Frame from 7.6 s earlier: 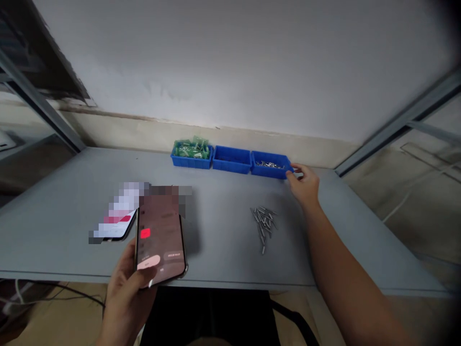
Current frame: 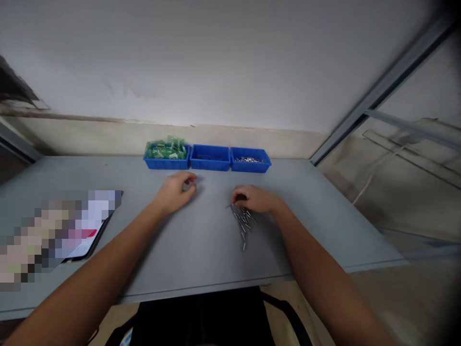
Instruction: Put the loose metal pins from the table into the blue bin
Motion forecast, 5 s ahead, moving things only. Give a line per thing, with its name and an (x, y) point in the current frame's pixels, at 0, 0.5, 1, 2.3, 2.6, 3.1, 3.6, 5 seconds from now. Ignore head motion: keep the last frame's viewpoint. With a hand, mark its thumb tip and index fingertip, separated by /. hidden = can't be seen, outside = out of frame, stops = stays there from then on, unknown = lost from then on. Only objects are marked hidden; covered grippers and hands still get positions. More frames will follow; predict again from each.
silver metal pin: (233, 205) (224, 184) hidden hidden hidden hidden hidden hidden
silver metal pin: hidden hidden hidden hidden (230, 195) (231, 185) (233, 157) hidden
left hand: (195, 185)/(197, 180) (219, 187)/(221, 187) (236, 155)/(235, 157) (217, 181)/(214, 181) (222, 187)/(221, 183) (229, 193)/(230, 195) (234, 162)/(229, 169) (221, 182)/(217, 188)
right hand: (236, 203)/(232, 204) (227, 183)/(227, 179) (235, 187)/(232, 185) (232, 210)/(233, 212) (230, 193)/(232, 199) (233, 175)/(234, 182) (247, 169)/(247, 177) (242, 205)/(241, 207)

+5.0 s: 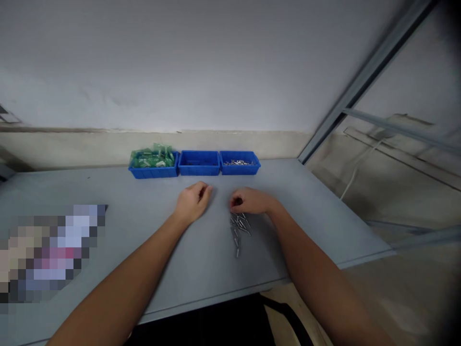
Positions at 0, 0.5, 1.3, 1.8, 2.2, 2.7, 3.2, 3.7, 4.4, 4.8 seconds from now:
silver metal pin: hidden (219, 191) (214, 185) (242, 162) hidden hidden hidden hidden hidden hidden
silver metal pin: hidden hidden hidden hidden hidden hidden (237, 214) (221, 196) (213, 182) (234, 163)
left hand: (210, 188)/(207, 194) (216, 195)/(215, 196) (211, 187)/(209, 199) (212, 193)/(213, 188) (212, 195)/(214, 190) (212, 196)/(214, 195) (212, 196)/(215, 195) (219, 198)/(219, 204) (213, 187)/(214, 186) (213, 190)/(211, 183)
right hand: (234, 210)/(233, 212) (223, 184)/(221, 183) (224, 197)/(216, 180) (239, 174)/(245, 157) (241, 173)/(244, 161) (244, 209)/(235, 210) (241, 215)/(238, 217) (228, 195)/(227, 196) (227, 197)/(218, 178) (234, 182)/(238, 161)

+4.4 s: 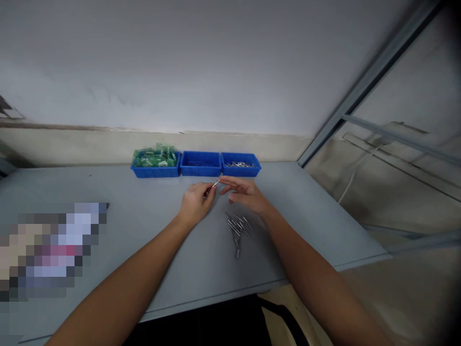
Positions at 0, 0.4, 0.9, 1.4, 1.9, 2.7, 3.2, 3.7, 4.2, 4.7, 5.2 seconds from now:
silver metal pin: (215, 184) (235, 165) hidden hidden hidden hidden hidden hidden hidden hidden hidden
silver metal pin: hidden hidden hidden hidden (232, 213) (221, 194) (220, 193) (252, 165) hidden hidden hidden
silver metal pin: hidden hidden hidden hidden hidden hidden hidden hidden hidden (229, 217) (228, 200)
left hand: (215, 188)/(216, 188) (214, 191)/(212, 184) (214, 195)/(214, 190) (215, 198)/(217, 195) (216, 201)/(219, 200) (219, 197)/(217, 204) (217, 199)/(215, 204) (216, 197)/(215, 196) (218, 205)/(223, 201) (226, 214)/(227, 215) (219, 199)/(221, 201)
right hand: (229, 198)/(220, 179) (236, 183)/(239, 163) (238, 180)/(244, 163) (236, 203)/(232, 205) (236, 215)/(239, 217) (223, 187)/(226, 191) (224, 194)/(217, 187) (251, 177)/(255, 159) (250, 176)/(251, 163) (238, 186)/(235, 187) (233, 194)/(226, 195)

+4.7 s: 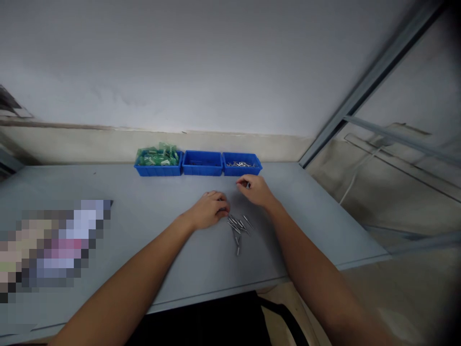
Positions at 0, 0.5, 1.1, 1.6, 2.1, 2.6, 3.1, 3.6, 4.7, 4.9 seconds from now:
silver metal pin: (230, 215) (229, 199) (223, 187) (246, 165) (248, 166) hidden hidden hidden hidden hidden
silver metal pin: hidden hidden hidden hidden hidden (246, 219) (246, 219) (243, 213) (224, 189) (229, 175)
left hand: (227, 212)/(228, 213) (220, 197)/(222, 200) (216, 189)/(217, 190) (216, 192)/(217, 185) (217, 194)/(219, 190) (219, 198)/(221, 197) (219, 200)/(221, 200) (220, 200)/(221, 200) (219, 192)/(221, 190) (217, 192)/(216, 180)
right hand: (239, 185)/(236, 185) (234, 193)/(227, 194) (229, 188)/(229, 188) (250, 167)/(248, 166) (252, 167)/(252, 165) (239, 185)/(236, 185) (244, 210)/(246, 213) (244, 210)/(247, 215) (228, 190)/(229, 190) (238, 177)/(237, 177)

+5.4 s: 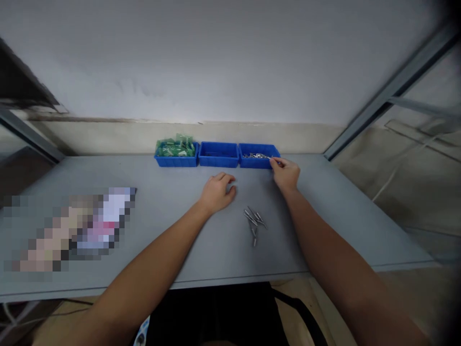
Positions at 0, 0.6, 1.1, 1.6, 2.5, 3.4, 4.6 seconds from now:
silver metal pin: hidden hidden hidden (250, 206) (241, 187) (263, 159) hidden
left hand: (232, 187)/(234, 181) (233, 189)/(235, 184) (232, 190)/(234, 191) (235, 192)/(236, 187) (241, 191)/(239, 195) (232, 183)/(233, 178) (242, 207)/(246, 208)
right hand: (272, 158)/(271, 158) (266, 161)/(265, 163) (252, 206)/(257, 211) (252, 204)/(255, 208) (243, 179)/(245, 184) (268, 162)/(267, 163) (256, 176)/(255, 178)

